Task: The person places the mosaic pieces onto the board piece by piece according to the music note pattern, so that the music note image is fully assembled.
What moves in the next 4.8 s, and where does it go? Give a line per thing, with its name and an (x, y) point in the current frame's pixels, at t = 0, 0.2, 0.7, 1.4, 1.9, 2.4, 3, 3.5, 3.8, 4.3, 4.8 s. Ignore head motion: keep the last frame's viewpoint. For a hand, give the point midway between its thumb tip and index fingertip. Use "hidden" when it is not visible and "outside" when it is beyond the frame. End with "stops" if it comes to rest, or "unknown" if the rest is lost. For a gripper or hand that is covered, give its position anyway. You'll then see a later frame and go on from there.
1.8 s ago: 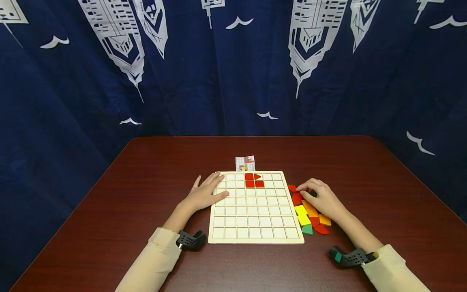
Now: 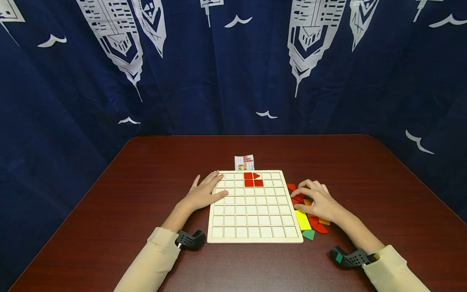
red triangle tile: (295, 202) (295, 202) (294, 200) (295, 201) (294, 200) (294, 201) (288, 189) (275, 184) (272, 183) (268, 181) (267, 183)
right hand: (298, 202) (297, 202) (297, 201) (297, 202) (297, 203) (296, 203) (290, 190) (279, 184) (276, 182) (273, 182) (273, 184)

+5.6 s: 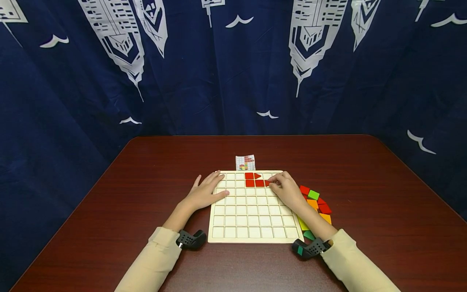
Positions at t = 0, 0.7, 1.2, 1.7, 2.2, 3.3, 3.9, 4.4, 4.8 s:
red square tile: (304, 191) (304, 191) (304, 191) (304, 191) (305, 189) (305, 187) (302, 186) (285, 186) (268, 187)
right hand: (274, 183) (280, 185) (297, 187) (306, 188) (307, 189) (308, 187) (305, 185) (287, 185) (271, 186)

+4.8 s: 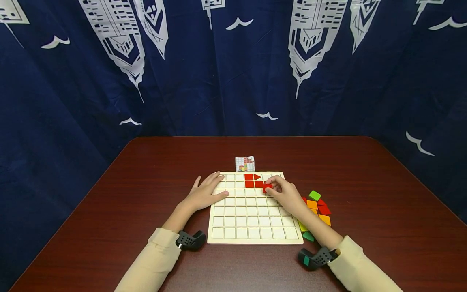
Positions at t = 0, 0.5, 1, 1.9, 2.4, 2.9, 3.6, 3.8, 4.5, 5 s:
red square tile: (268, 188) (256, 190) (251, 191) stops
right hand: (270, 187) (260, 188) (255, 189) (254, 191) (255, 194) (262, 196) (291, 198) (297, 199) (302, 201) (302, 200)

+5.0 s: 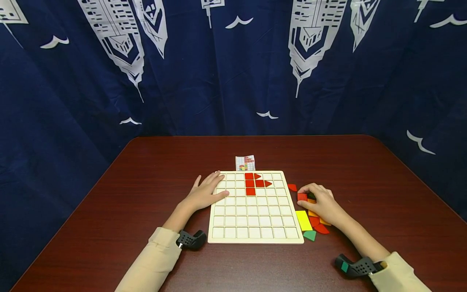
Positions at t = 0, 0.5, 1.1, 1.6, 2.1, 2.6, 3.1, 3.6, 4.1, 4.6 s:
red square tile: (302, 197) (302, 196) (298, 191) (280, 190) (264, 189) (261, 190) stops
right hand: (303, 199) (303, 198) (298, 192) (280, 189) (267, 188) (264, 188) (264, 190) stops

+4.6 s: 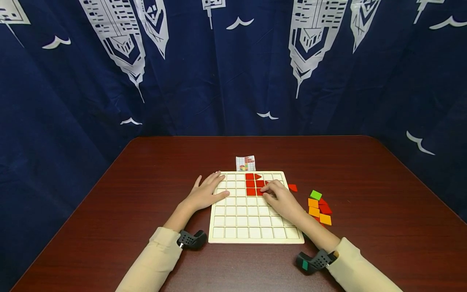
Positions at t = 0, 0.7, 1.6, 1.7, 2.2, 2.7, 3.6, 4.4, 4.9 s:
red square tile: (325, 210) (325, 210) (325, 210) (325, 210) (325, 210) (326, 211) (327, 210) (324, 201) (319, 200)
right hand: (266, 193) (286, 195) (324, 205) (325, 206) (329, 210) (331, 210) (331, 209) (329, 198) (323, 196)

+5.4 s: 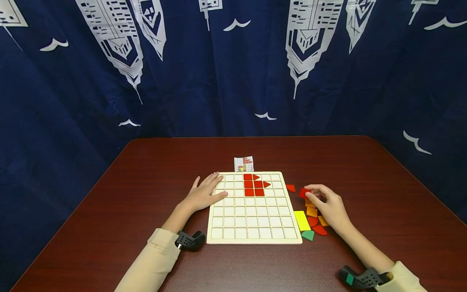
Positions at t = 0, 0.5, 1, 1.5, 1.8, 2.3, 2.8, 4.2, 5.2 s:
red square tile: (306, 194) (297, 191) (283, 190) (272, 191) stops
right hand: (310, 191) (301, 190) (287, 189) (278, 190) (275, 189) (274, 191) (273, 193) (321, 195) (326, 202)

